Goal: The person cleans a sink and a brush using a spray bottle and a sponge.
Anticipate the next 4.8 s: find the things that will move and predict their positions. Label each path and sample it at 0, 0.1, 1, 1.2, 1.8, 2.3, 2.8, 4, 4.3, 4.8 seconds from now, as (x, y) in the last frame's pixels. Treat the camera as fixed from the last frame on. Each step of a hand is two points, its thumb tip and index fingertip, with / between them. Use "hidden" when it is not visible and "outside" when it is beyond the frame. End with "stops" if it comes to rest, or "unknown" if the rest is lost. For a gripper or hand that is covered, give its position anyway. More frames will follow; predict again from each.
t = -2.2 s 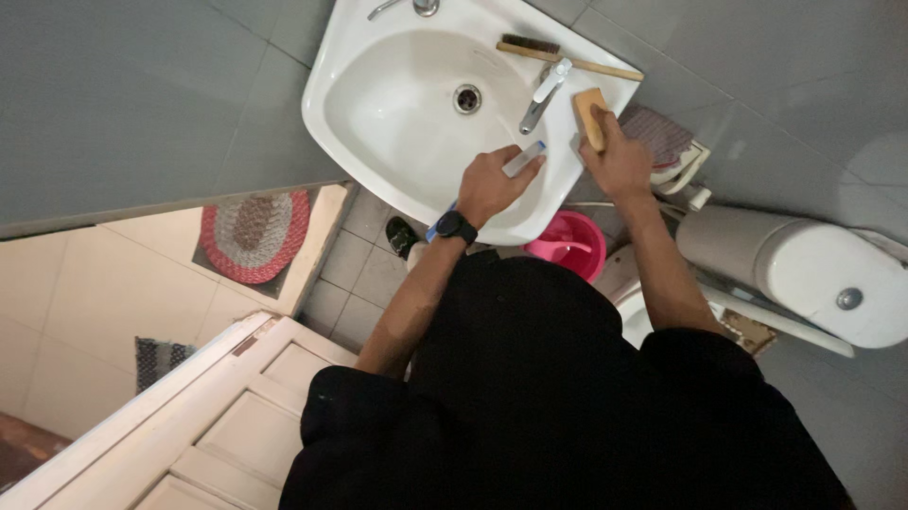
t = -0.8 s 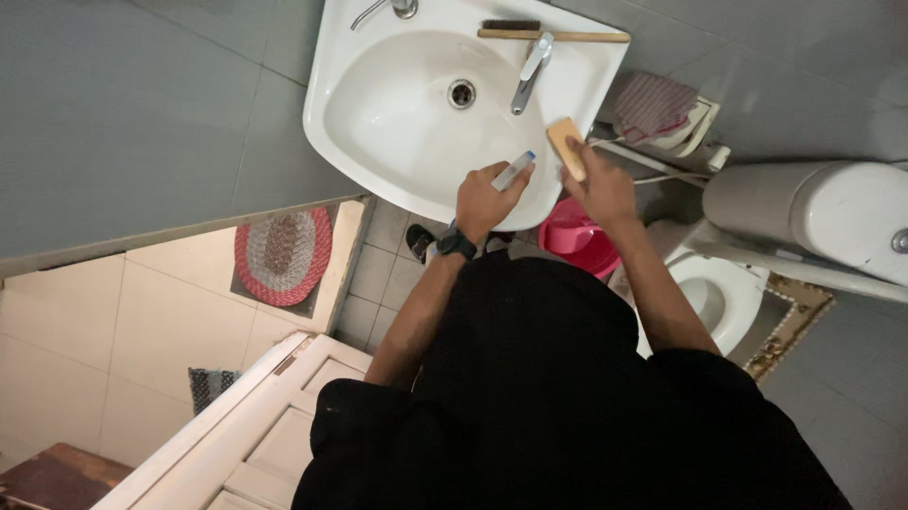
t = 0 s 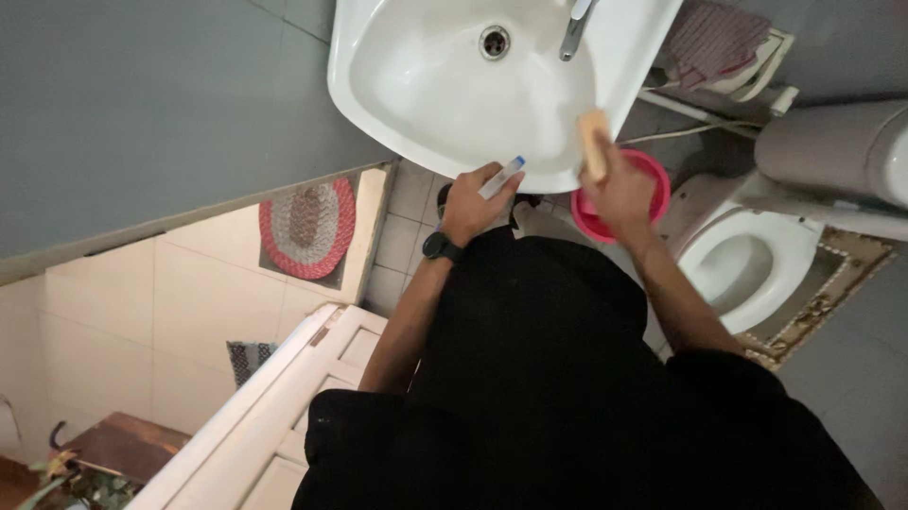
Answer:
small wooden scrub brush: (594, 144) (567, 167) (535, 162) (431, 144) (593, 197) (575, 200) (576, 195) (536, 165) (495, 164) (571, 169)
blue spray bottle with white trigger head: (495, 184) (474, 186) (382, 191) (375, 194) (349, 197) (321, 233) (334, 192) (358, 177) (373, 188) (394, 185)
left hand: (520, 175)/(508, 180) (497, 178)/(486, 181) (398, 183)/(393, 185) (391, 184)/(386, 184) (367, 180)/(367, 171) (369, 204)/(360, 219) (344, 174)/(345, 168) (373, 167)/(367, 168) (389, 185)/(385, 188) (413, 177)/(409, 183)
right hand: (584, 168)/(599, 133) (561, 186)/(576, 153) (517, 175)/(548, 152) (422, 162)/(444, 133) (569, 208)/(606, 194) (556, 205)/(587, 200) (552, 202)/(589, 192) (522, 180)/(547, 153) (479, 178)/(506, 153) (549, 182)/(577, 156)

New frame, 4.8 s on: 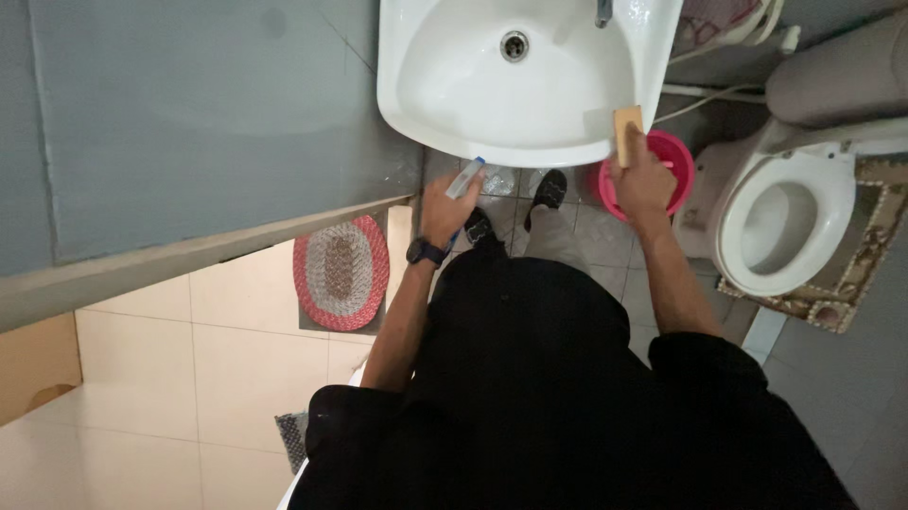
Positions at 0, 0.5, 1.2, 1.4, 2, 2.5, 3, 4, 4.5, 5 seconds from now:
small wooden scrub brush: (629, 135) (636, 119) outside (665, 49) (610, 67) (610, 45) (626, 27) (567, 143) (565, 154) (561, 157)
blue spray bottle with white trigger head: (461, 186) (528, 149) (615, 122) (615, 125) (631, 128) (641, 103) (670, 64) (792, 44) (790, 40) (791, 59)
left hand: (481, 172)/(473, 183) (553, 137)/(544, 155) (647, 100)/(633, 118) (641, 95)/(632, 96) (627, 103)/(614, 69) (651, 68)/(616, 35) (706, 59)/(652, 12) (580, 150)/(578, 132) (575, 162)/(577, 149) (571, 164)/(575, 163)
right hand: (609, 152)/(631, 122) (614, 143)/(632, 112) (686, 39)/outside (661, 83)/(667, 35) (642, 52)/(613, 93) (657, 85)/(661, 44) (653, 106)/(646, 71) (749, 16)/(751, 6) (752, 7)/(759, 6) (746, 40)/(752, 35)

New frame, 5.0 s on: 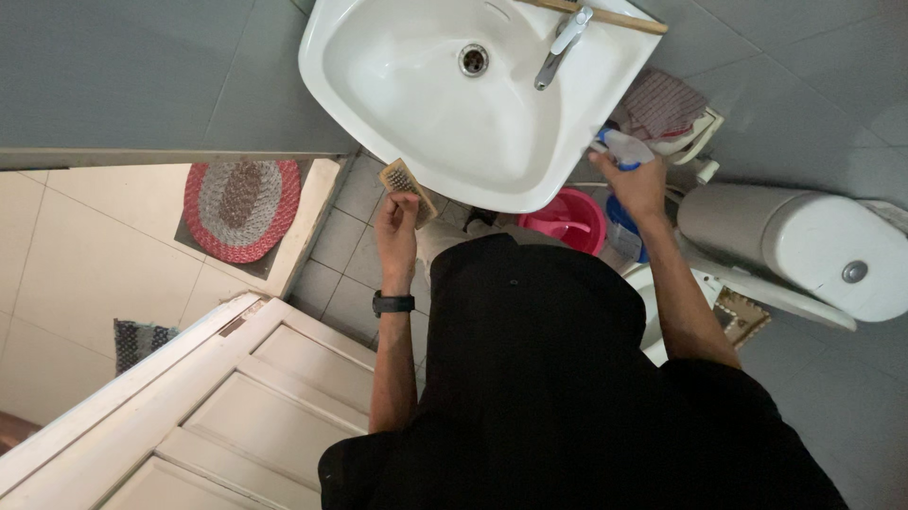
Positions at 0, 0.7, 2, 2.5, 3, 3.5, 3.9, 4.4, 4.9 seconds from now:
small wooden scrub brush: (406, 191) (400, 186) (299, 169) (251, 166) (254, 168) (336, 117) (393, 151) (368, 131) (355, 117)
blue spray bottle with white trigger head: (626, 188) (616, 217) (479, 219) (373, 161) (365, 143) (414, 180) (433, 200) (446, 213) (465, 234)
left hand: (412, 201)/(417, 202) (405, 193)/(399, 185) (302, 182)/(289, 153) (264, 182)/(240, 152) (238, 164)/(243, 145) (348, 125)/(339, 95) (397, 166)/(404, 145) (374, 147)/(384, 126) (359, 132)/(363, 111)
right hand: (598, 156)/(607, 153) (584, 194)/(600, 188) (447, 208)/(466, 213) (339, 161)/(363, 162) (336, 148)/(358, 146) (387, 187)/(407, 181) (409, 201)/(430, 190) (416, 212)/(435, 202) (435, 232)/(454, 227)

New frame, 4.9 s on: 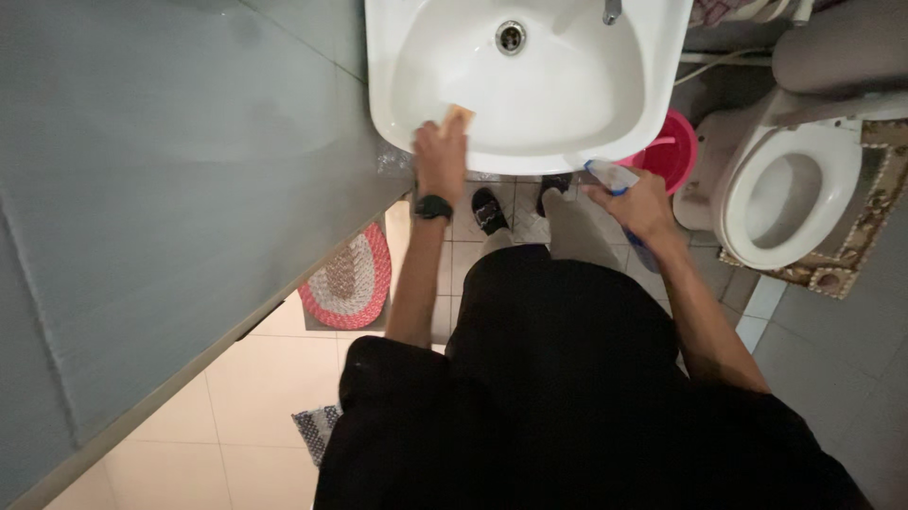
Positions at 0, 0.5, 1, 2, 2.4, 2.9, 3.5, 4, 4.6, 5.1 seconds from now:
small wooden scrub brush: (453, 127) (534, 134) (503, 129) (502, 131) (653, 92) (660, 91) (612, 73) (621, 62) (595, 87) (603, 91)
blue spray bottle with white trigger head: (619, 183) (650, 177) (719, 134) (757, 109) (772, 85) (773, 76) (729, 72) (706, 99) (669, 102) (595, 57)
left hand: (462, 139)/(456, 119) (543, 141)/(534, 116) (513, 133)/(499, 110) (517, 138)/(502, 115) (663, 105)/(660, 75) (665, 109)/(671, 76) (623, 87)/(623, 55) (628, 81)/(633, 48) (599, 68)/(613, 82) (609, 114)/(609, 75)
right hand: (588, 194)/(600, 182) (617, 180)/(627, 169) (690, 140)/(700, 132) (729, 118)/(740, 108) (735, 95)/(752, 83) (736, 75)/(756, 73) (700, 66)/(713, 57) (676, 87)/(693, 76) (688, 43)/(673, 58) (596, 29)/(592, 34)

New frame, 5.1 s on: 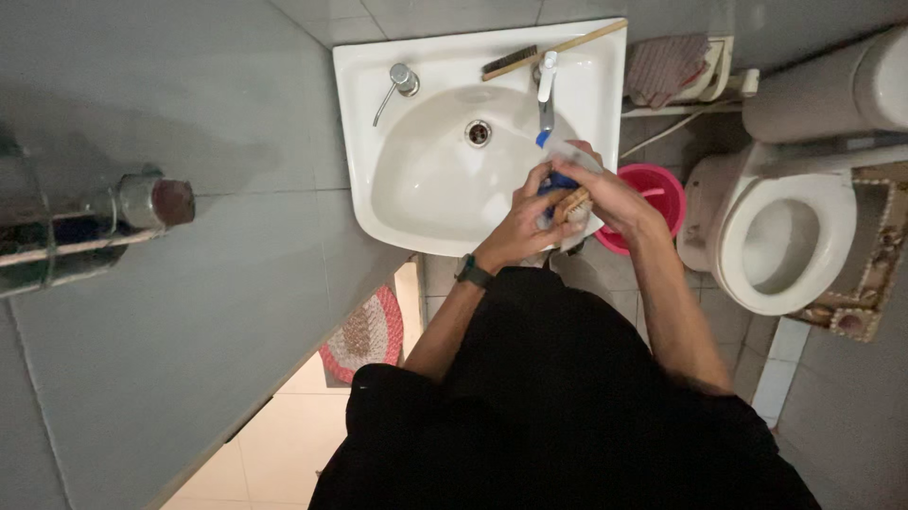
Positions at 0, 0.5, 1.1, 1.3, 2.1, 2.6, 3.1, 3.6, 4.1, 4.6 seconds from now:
small wooden scrub brush: (572, 208) (569, 141) (551, 134) (529, 150) (647, 144) (654, 85) (656, 115) (654, 153) (657, 152) (658, 162)
blue spray bottle with white trigger head: (565, 177) (546, 141) (532, 147) (515, 161) (548, 204) (572, 216) (586, 227) (582, 218) (574, 243) (610, 212)
left hand: (577, 230)/(578, 192) (562, 175)/(585, 154) (570, 152)/(556, 114) (548, 161)/(535, 130) (554, 184)/(556, 174) (582, 227)/(592, 232) (598, 234)/(605, 258) (584, 220)/(582, 255) (557, 232)/(503, 224) (624, 198)/(593, 172)
right hand: (562, 157)/(566, 150) (505, 266)/(524, 178) (396, 442)/(380, 423) (472, 321)/(472, 298) (645, 168)/(654, 147) (658, 111)/(664, 73) (665, 140)/(660, 110) (668, 170)/(648, 150) (670, 170)/(651, 150) (670, 182)/(651, 163)

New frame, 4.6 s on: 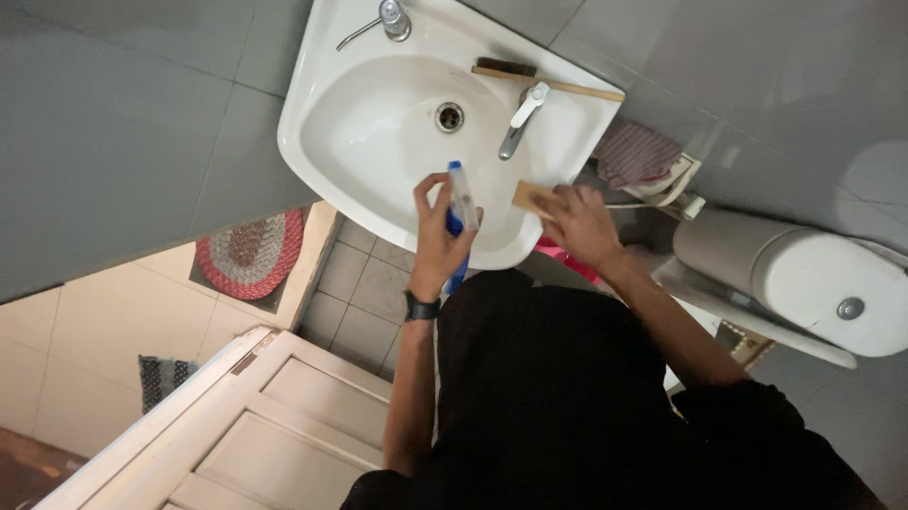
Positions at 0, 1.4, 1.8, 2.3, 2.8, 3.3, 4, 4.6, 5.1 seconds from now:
small wooden scrub brush: (538, 200) (606, 135) (609, 131) (593, 138) (589, 150) (575, 164) (586, 148) (581, 152) (567, 183)
blue spray bottle with white trigger head: (458, 221) (518, 181) (521, 186) (520, 194) (520, 200) (516, 197) (521, 200) (514, 204) (484, 235)
left hand: (477, 214)/(458, 177) (540, 172)/(519, 170) (542, 177)/(526, 170) (541, 185)/(526, 181) (541, 191)/(528, 185) (539, 190)/(526, 183) (542, 192)/(528, 186) (538, 193)/(525, 195) (511, 223)/(510, 225)
right hand: (539, 223)/(532, 198) (598, 158)/(610, 128) (600, 157)/(612, 126) (584, 159)/(598, 130) (581, 170)/(597, 143) (567, 184)/(581, 154) (579, 171)/(590, 141) (573, 170)/(586, 143) (559, 198)/(570, 170)

